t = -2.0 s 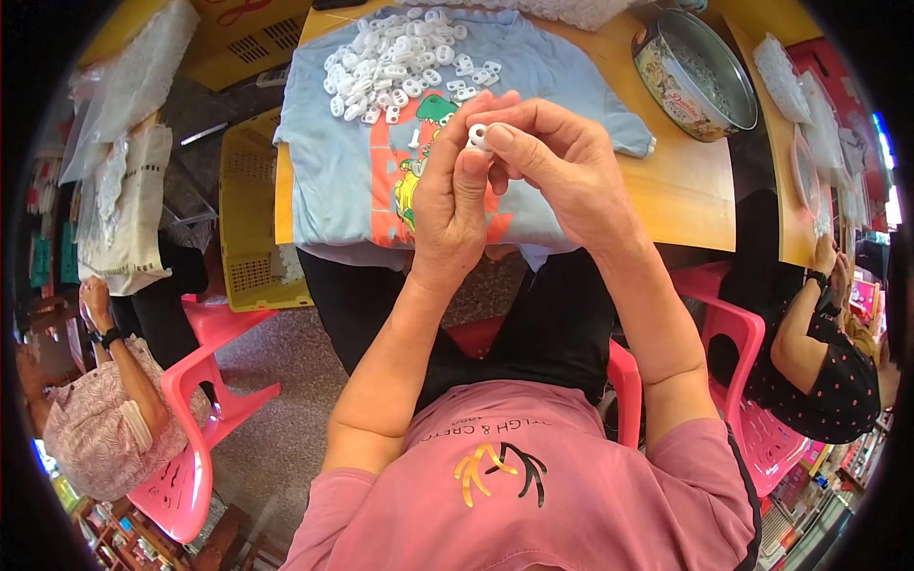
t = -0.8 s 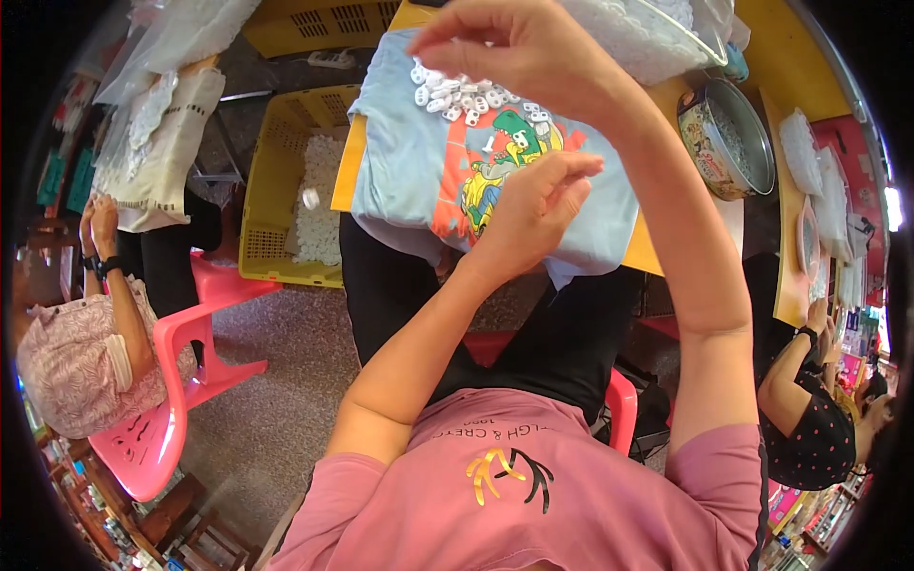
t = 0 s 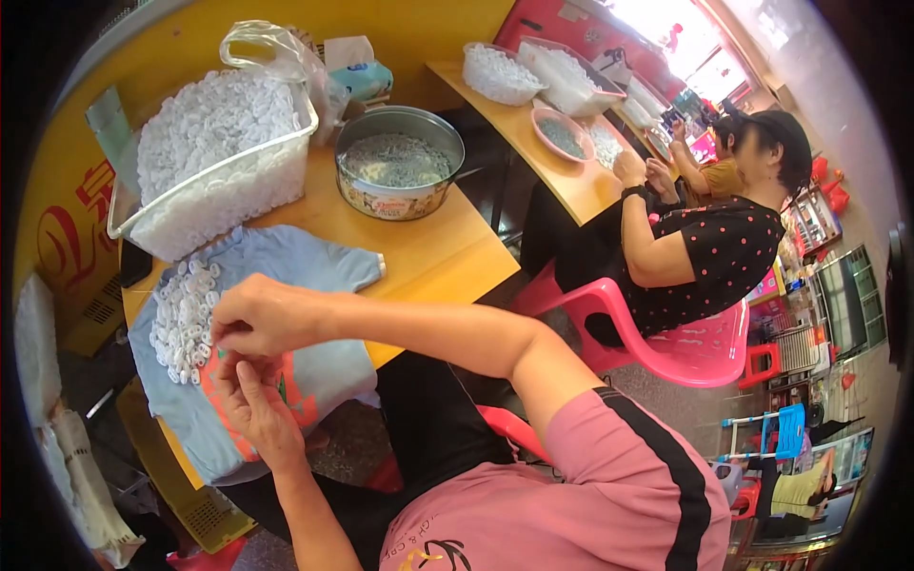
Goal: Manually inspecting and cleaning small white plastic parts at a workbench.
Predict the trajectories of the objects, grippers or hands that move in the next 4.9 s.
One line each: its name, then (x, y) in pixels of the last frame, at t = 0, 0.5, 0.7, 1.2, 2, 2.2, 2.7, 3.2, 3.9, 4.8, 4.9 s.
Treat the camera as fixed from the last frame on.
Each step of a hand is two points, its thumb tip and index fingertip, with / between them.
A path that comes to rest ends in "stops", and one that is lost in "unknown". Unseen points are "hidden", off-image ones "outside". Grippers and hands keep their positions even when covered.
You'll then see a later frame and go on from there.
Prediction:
small white plastic insert: hidden (264, 349) (267, 350) (284, 360) (283, 358) (282, 356) (279, 353) (267, 349) (259, 349) (276, 345) (275, 346)
tiny metal spring: hidden hidden hidden hidden hidden hidden hidden (289, 323) (276, 330) (280, 340) (280, 341)
left hand: (234, 367)/(233, 347) (263, 358)/(264, 348) (266, 360)/(266, 349) (286, 368)/(280, 358) (287, 367)/(282, 360) (283, 365)/(280, 360) (282, 361)/(279, 356) (265, 356)/(269, 346) (253, 357)/(259, 348) (277, 354)/(278, 348) (277, 354)/(278, 349)
right hand: (228, 346)/(223, 342) (274, 347)/(273, 340) (278, 350)/(272, 341) (300, 338)/(295, 334) (310, 278)/(308, 269) (297, 281)/(295, 273) (294, 287)/(293, 278) (300, 318)/(299, 310) (280, 325)/(271, 318) (270, 326)/(278, 336) (270, 327)/(278, 337)

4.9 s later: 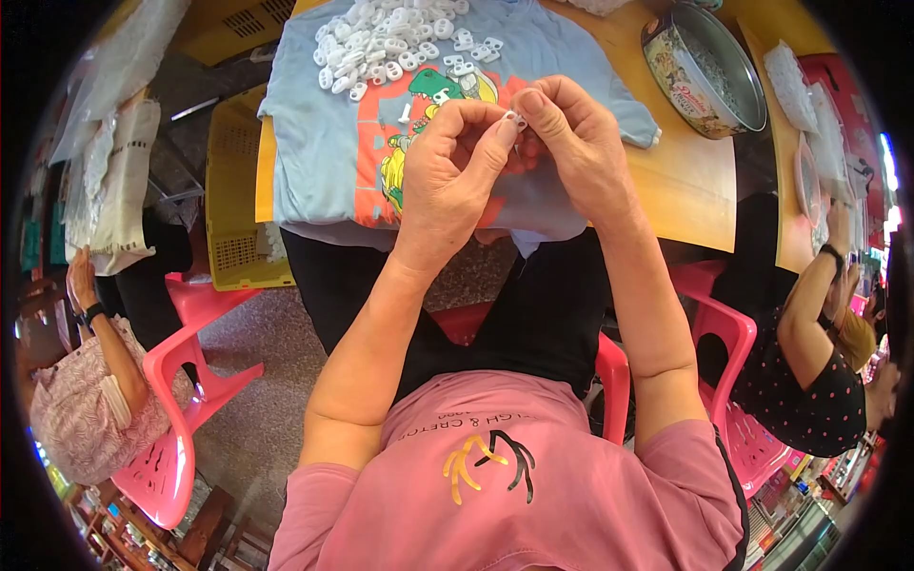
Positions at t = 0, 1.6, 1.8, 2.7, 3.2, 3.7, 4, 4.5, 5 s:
left hand: (513, 126)/(513, 123) (507, 117)/(505, 116) (498, 114)/(497, 113) (504, 131)/(506, 136) (496, 127)/(496, 132) (503, 125)/(504, 134) (505, 122)/(505, 134) (504, 129)/(504, 137) (498, 121)/(501, 131)
right hand: (527, 93)/(516, 112) (524, 117)/(519, 106) (527, 115)/(517, 105) (530, 126)/(538, 126) (513, 120)/(518, 120) (542, 118)/(542, 123) (535, 119)/(547, 119) (519, 127)/(527, 125) (514, 118)/(519, 126)

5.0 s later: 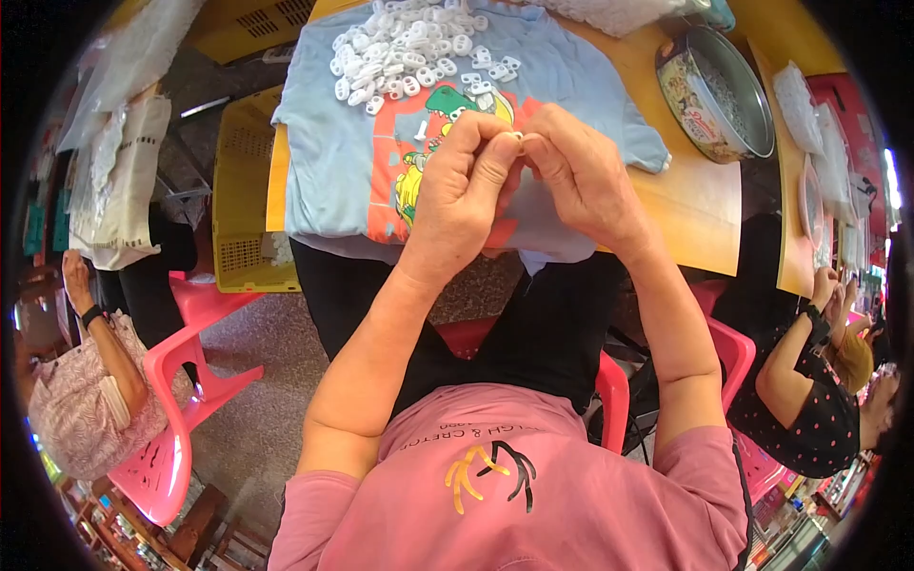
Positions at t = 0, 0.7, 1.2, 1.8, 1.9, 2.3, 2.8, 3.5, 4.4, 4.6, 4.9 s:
small white plastic insert: (517, 136) (524, 145) (505, 136) (506, 140) (504, 139) (485, 128) (490, 127) (496, 128) (499, 128) (496, 125) (491, 125)
white oval two-hole plastic shell: hidden hidden hidden (444, 68) (452, 65) (530, 100) (524, 118) (526, 121) (515, 127) (510, 124) (506, 125)
left hand: (515, 144)/(517, 154) (516, 145)/(516, 161) (499, 140)/(504, 150) (493, 141)/(502, 151) (494, 140)/(501, 150) (472, 128)/(485, 138) (479, 128)/(493, 136) (491, 127)/(497, 140) (496, 130)/(503, 142) (493, 129)/(500, 140) (485, 130)/(494, 139)
right hand: (531, 142)/(535, 149) (538, 148)/(548, 153) (515, 140)/(521, 155) (458, 71)/(467, 57) (464, 67)/(473, 62) (550, 95)/(523, 110) (547, 110)/(524, 122) (538, 119)/(534, 120) (529, 126)/(527, 122) (525, 125)/(519, 121) (518, 123)/(508, 105)

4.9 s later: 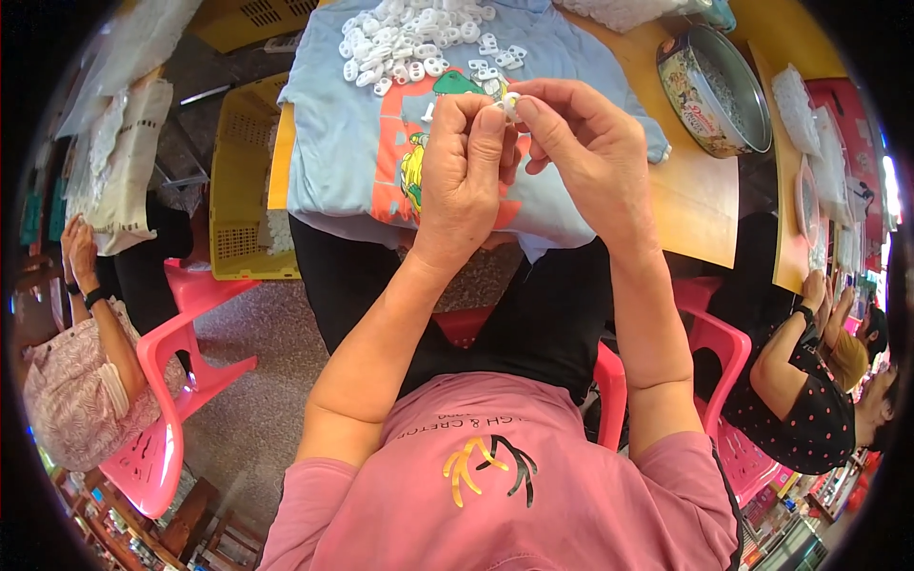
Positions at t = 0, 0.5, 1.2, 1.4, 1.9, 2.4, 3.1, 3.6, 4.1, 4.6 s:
small white plastic insert: (498, 107) (493, 115) (477, 116) (479, 120) (473, 126) (474, 129) hidden hidden hidden hidden
white oval two-hole plastic shell: (513, 107) (503, 110) (488, 109) (490, 112) (483, 116) (483, 120) (477, 127) hidden hidden hidden
small white plastic insert: hidden hidden hidden hidden hidden hidden hidden hidden (386, 86) (414, 68)
left hand: (493, 111)/(501, 120) (485, 117)/(491, 132) (466, 127)/(474, 100) (467, 132)/(481, 103) (459, 138)/(493, 90) (462, 140)/(509, 89) (464, 146)/(515, 97) (508, 113)/(515, 80) (567, 164)/(577, 153) (554, 154)/(568, 145)
right hand: (525, 105)/(515, 89) (514, 109)/(503, 94) (501, 102)/(483, 93) (504, 104)/(486, 95) (506, 110)/(487, 110) (504, 116)/(486, 110) (503, 133)/(490, 118) (399, 23)/(396, 18) (410, 75)/(402, 65) (429, 70)/(421, 55)

